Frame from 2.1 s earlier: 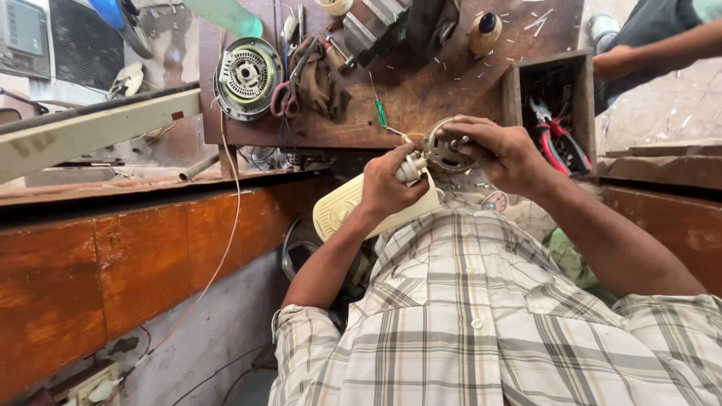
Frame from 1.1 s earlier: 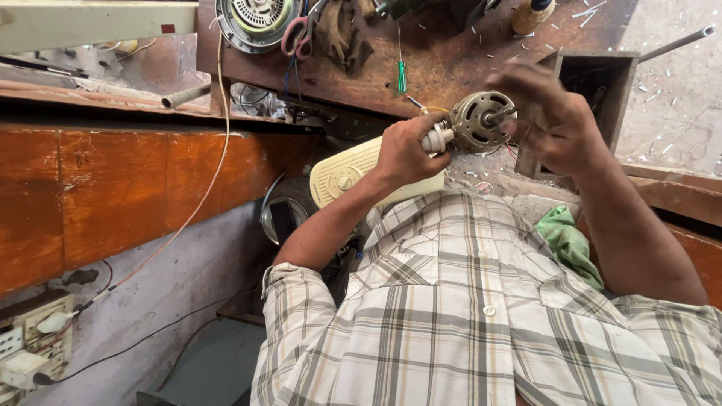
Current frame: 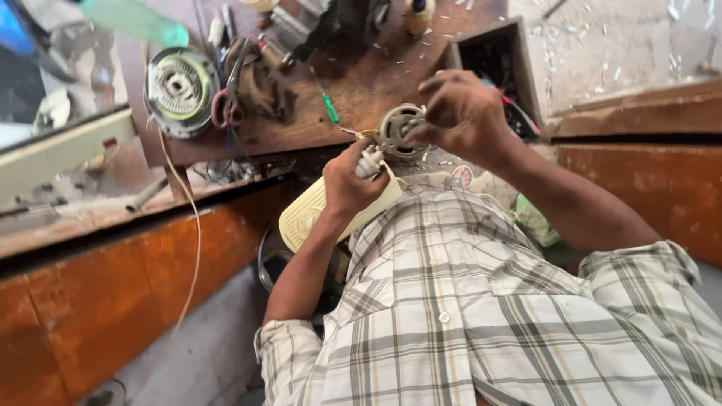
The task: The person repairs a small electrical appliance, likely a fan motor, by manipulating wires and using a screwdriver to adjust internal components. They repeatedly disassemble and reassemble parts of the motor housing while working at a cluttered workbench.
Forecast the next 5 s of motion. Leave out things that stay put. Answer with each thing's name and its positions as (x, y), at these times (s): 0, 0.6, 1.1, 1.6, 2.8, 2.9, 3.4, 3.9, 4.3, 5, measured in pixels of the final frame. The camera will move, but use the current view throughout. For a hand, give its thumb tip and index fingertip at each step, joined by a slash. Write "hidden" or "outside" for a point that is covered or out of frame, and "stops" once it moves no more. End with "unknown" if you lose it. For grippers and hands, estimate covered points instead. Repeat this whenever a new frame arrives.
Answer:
cream fan body with exposed motor: (363, 173) (349, 177) (325, 223) (410, 133) (451, 98) (454, 101) (420, 129) (413, 119) (427, 117) (436, 125)
green-handled screwdriver: (326, 99) (326, 99) (353, 92) (623, 106) (560, 143) (553, 145) (547, 148) (540, 152) (525, 141) (538, 128)
left hand: (384, 168)/(372, 138) (364, 169)/(348, 138) (338, 214)/(318, 190) (429, 142)/(427, 105) (487, 126)/(506, 77) (486, 123)/(500, 82) (462, 167)/(453, 138) (472, 134)/(452, 114) (478, 134)/(468, 124) (495, 135)/(481, 129)
right hand: (417, 131)/(429, 100) (470, 113)/(487, 102) (349, 111)/(360, 94) (637, 134)/(627, 134) (561, 162)/(566, 158) (553, 163)/(559, 159) (546, 165)/(553, 161) (538, 171)/(548, 163) (520, 170)/(529, 158) (532, 154)/(535, 142)

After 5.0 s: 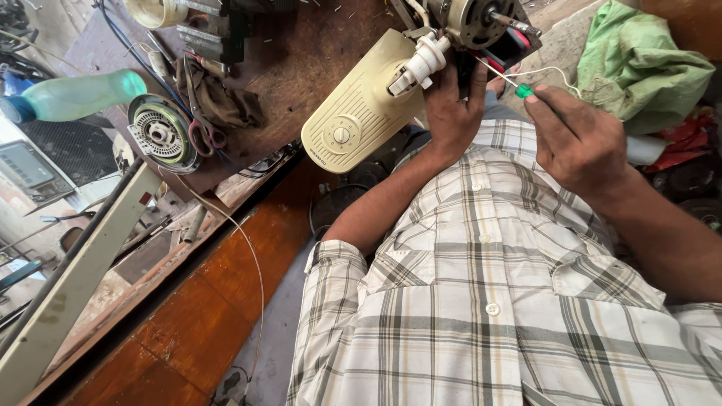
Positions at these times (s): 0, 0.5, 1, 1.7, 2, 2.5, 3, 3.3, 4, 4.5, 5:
cream fan body with exposed motor: (406, 83) (408, 63) (415, 59) (425, 59) (424, 64) (424, 65) (435, 66) (420, 50) (380, 87) (380, 86) (374, 88)
green-handled screwdriver: (516, 85) (492, 41) (521, 53) (531, 37) (532, 46) (530, 44) (544, 24) outside (492, 16) (480, 23) (487, 25)
left hand: (486, 68)/(467, 62) (501, 47)/(482, 41) (515, 45)/(491, 32) (490, 52)/outside (486, 54)/outside (483, 56)/outside (495, 53)/outside (477, 37)/outside (440, 62)/outside (433, 64)/outside (430, 66)/outside
right hand: (527, 103)/(525, 92) (521, 62)/(512, 39) (515, 54)/(526, 45) (545, 73)/(535, 42) (546, 69)/(527, 47) (545, 69)/(531, 47) (561, 60)/(548, 26) (512, 24)/(506, 0) (504, 45)/(505, 26) (490, 55)/(485, 35) (498, 38)/(483, 26)

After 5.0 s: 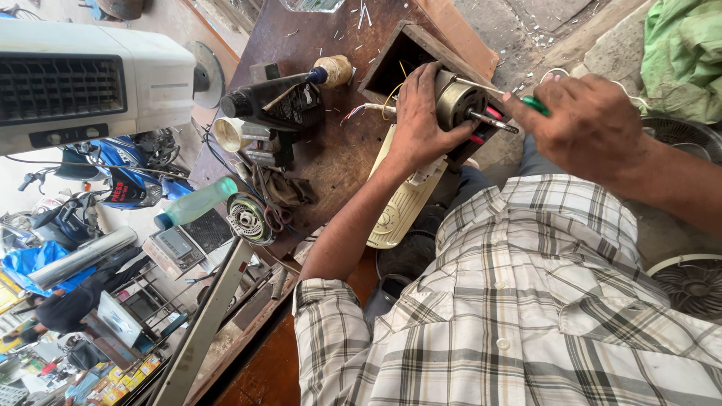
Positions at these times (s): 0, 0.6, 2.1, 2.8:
cream fan body with exposed motor: (420, 156) (411, 165) (393, 157) (403, 161)
green-handled screwdriver: (510, 96) (489, 96) (467, 128) (482, 127)
left hand: (471, 127)/(435, 60) (463, 136)/(431, 69) (402, 139)/(388, 76) (433, 145)/(413, 77)
right hand: (523, 106)/(506, 98) (511, 112)/(499, 100) (477, 148)/(465, 129) (500, 143)/(492, 132)

